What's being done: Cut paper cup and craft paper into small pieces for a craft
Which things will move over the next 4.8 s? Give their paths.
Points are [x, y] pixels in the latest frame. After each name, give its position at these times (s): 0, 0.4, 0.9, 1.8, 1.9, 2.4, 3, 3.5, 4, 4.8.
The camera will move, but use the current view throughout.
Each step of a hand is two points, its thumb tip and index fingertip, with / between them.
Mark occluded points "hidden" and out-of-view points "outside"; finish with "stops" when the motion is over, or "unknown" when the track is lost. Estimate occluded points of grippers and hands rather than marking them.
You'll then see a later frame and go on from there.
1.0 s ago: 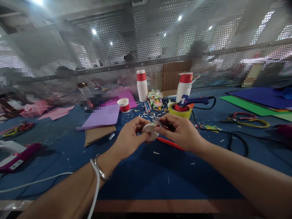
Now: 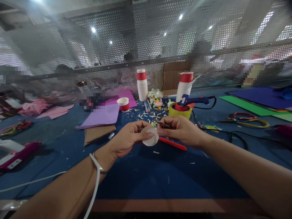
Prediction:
white paper cup base: [150, 136] [147, 129] [147, 127] [149, 131] [149, 131] [148, 132] [143, 122] [146, 118] [147, 118] [146, 122]
left hand: [156, 135]/[153, 130] [152, 126]/[145, 124] [152, 125]/[144, 123] [154, 129]/[145, 126] [154, 129]/[145, 126] [150, 128]/[145, 128] [146, 127]/[136, 126] [148, 128]/[144, 129] [147, 127]/[144, 130] [150, 127]/[143, 125]
right hand: [155, 133]/[162, 134] [155, 125]/[160, 129] [155, 128]/[159, 130] [155, 130]/[163, 134] [155, 130]/[164, 135] [155, 131]/[163, 135] [157, 129]/[164, 132] stops

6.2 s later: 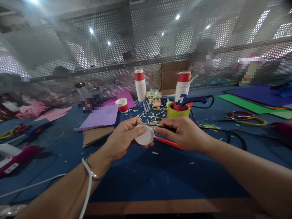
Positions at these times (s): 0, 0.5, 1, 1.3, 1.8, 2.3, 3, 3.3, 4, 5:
white paper cup base: [144, 135] [143, 134] [149, 142] [148, 142] [143, 126] [149, 126] [149, 132] [147, 133] [150, 145] [150, 145]
small dark thread snips: [161, 127] [162, 121] [163, 128] [165, 127] [169, 119] [167, 121] [168, 121] [164, 128] [165, 131] [168, 130]
left hand: [150, 128]/[144, 130] [150, 127]/[144, 129] [155, 132]/[152, 135] [156, 133]/[153, 137] [146, 121]/[146, 122] [148, 124]/[149, 115] [151, 130]/[151, 123] [150, 131]/[150, 124] [131, 121]/[135, 121] [103, 123]/[106, 123]
right hand: [155, 130]/[164, 137] [155, 125]/[165, 131] [152, 135]/[158, 135] [152, 132]/[158, 134] [158, 120]/[162, 125] [155, 121]/[158, 126] [156, 121]/[161, 127] [163, 131]/[165, 130] [168, 132]/[168, 131] [172, 131]/[170, 132]

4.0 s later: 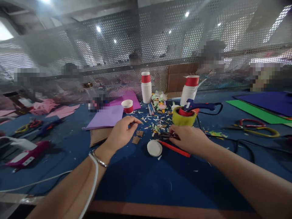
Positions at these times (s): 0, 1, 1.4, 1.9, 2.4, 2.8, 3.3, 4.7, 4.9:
large lavender paper sheet: [106, 117] [106, 114] [95, 100] [101, 122] [102, 124] [103, 121] stops
left hand: [137, 124]/[141, 124] [110, 124]/[112, 124] [94, 108]/[97, 109] [118, 129]/[119, 131] [118, 128]/[120, 131] [134, 123]/[135, 124] [132, 123]/[132, 125] unknown

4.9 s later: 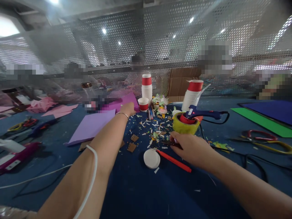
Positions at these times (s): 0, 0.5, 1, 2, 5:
magenta paper sheet: [121, 105] [121, 102] [122, 101] [107, 83] [92, 126]
left hand: [136, 109]/[135, 106] [138, 110]/[137, 107] [136, 106]/[135, 103] [101, 84]/[100, 83] [130, 111]/[129, 108]

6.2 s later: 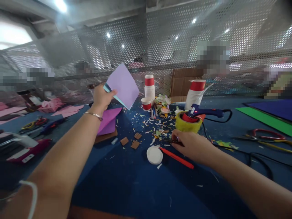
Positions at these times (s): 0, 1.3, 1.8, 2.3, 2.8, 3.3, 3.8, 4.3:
light blue paper sheet: hidden [118, 125] [102, 106] [88, 89] [116, 100] [154, 111] [170, 155] [162, 182]
small lavender paper sheet: hidden [147, 116] [144, 131] [136, 123] [128, 115] stops
right hand: [176, 142]/[175, 142] [170, 124]/[172, 129] [157, 127]/[159, 129] unknown

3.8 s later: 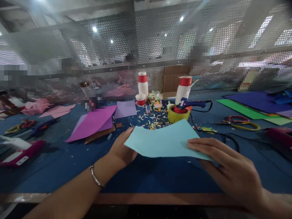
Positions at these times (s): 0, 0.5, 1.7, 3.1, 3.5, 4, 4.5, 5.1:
light blue paper sheet: [164, 141] [159, 162] [156, 153] stops
left hand: [141, 143]/[148, 141] [145, 169]/[148, 151] [151, 177]/[154, 182] [142, 166]/[135, 174] [143, 165]/[133, 173] [140, 166]/[134, 175] [137, 162]/[129, 170] [136, 161]/[129, 170]
right hand: [201, 155]/[188, 147] [195, 170]/[180, 166] [180, 173]/[174, 177] [178, 166]/[182, 176] [180, 164]/[185, 176] [180, 163]/[185, 173] [179, 160]/[185, 168] [178, 158]/[182, 163]

